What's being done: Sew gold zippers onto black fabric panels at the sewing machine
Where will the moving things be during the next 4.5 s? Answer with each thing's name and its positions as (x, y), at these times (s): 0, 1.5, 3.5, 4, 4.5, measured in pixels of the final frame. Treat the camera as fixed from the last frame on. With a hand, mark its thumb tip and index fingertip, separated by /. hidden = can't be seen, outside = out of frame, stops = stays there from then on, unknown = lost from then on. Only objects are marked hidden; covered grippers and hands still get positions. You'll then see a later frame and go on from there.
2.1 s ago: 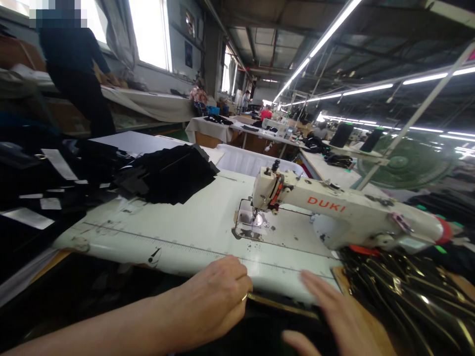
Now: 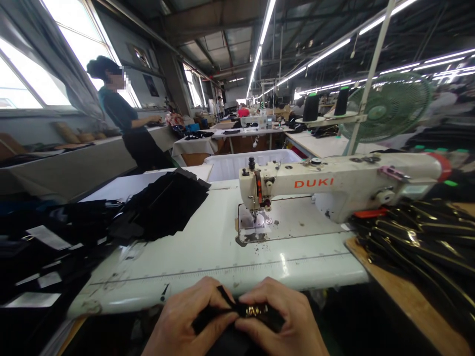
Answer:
black fabric piece with gold zipper: (236, 328) (222, 323) (230, 305) (220, 313) (220, 325)
left hand: (232, 311)/(227, 327) (212, 296)/(202, 307) unknown
right hand: (237, 325)/(242, 308) (238, 316)/(243, 308) (265, 319)/(267, 313) (267, 338)/(270, 330) (261, 327)/(264, 324)

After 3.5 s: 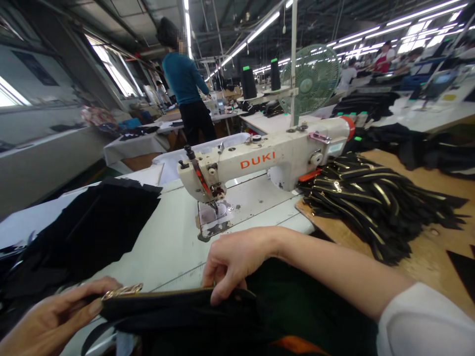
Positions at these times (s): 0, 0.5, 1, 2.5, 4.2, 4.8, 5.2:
black fabric piece with gold zipper: (174, 316) (159, 334) (169, 342) outside (225, 320) (216, 318) (199, 319)
right hand: (219, 310)/(219, 304) (218, 329)/(223, 318) (218, 318)/(219, 314) outside/(175, 337) (268, 281)/(268, 290) (237, 290)/(245, 298) (221, 286)/(225, 290)

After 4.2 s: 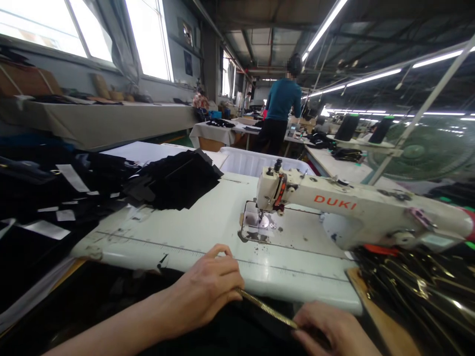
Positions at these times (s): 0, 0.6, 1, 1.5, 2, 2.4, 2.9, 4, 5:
black fabric piece with gold zipper: (252, 328) (246, 319) (241, 309) (231, 298) (236, 296) (235, 299) (232, 307) (229, 298) (231, 297)
left hand: (240, 288)/(238, 299) (236, 295)/(250, 282) (231, 272)/(243, 271) unknown
right hand: (298, 327)/(297, 335) (267, 309)/(272, 323) (261, 294)/(262, 301) (253, 309)/(253, 313) (257, 291)/(258, 301) (258, 294)/(257, 305) (252, 295)/(251, 306) (244, 293)/(249, 299) (251, 295)/(252, 306)

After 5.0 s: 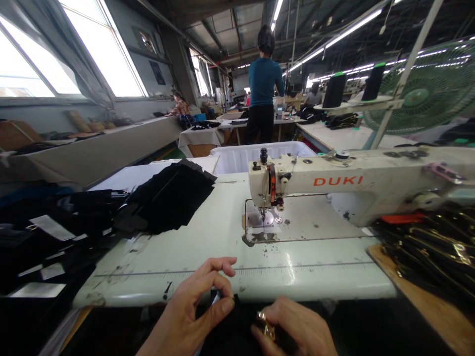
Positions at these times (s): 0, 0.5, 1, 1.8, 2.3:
black fabric piece with gold zipper: (239, 331) (241, 332) (238, 333) outside (232, 355)
left hand: (231, 293)/(227, 304) (236, 298)/(230, 306) (235, 297)/(234, 279) outside (240, 334)/(244, 321)
right hand: (263, 321)/(266, 336) (263, 321)/(266, 331) (263, 319)/(270, 328) outside (249, 338)/(251, 341)

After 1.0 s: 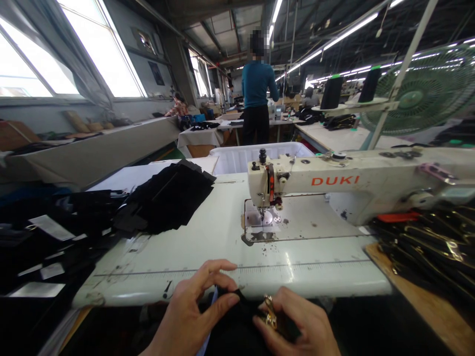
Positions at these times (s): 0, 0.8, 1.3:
black fabric piece with gold zipper: (237, 328) outside (231, 349)
left hand: (234, 293)/(233, 277) outside (239, 329)/(243, 316)
right hand: (262, 315)/(268, 323) outside (247, 332)/(250, 335)

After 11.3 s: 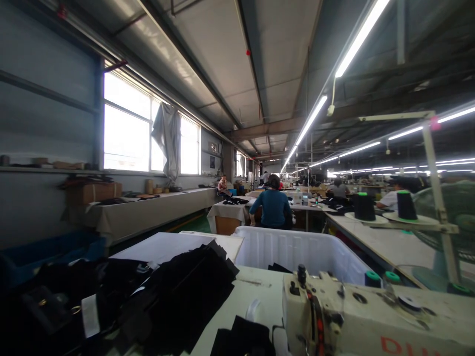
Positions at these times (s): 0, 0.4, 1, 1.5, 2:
black fabric panel with gold fittings: (243, 341) (243, 341) outside outside outside

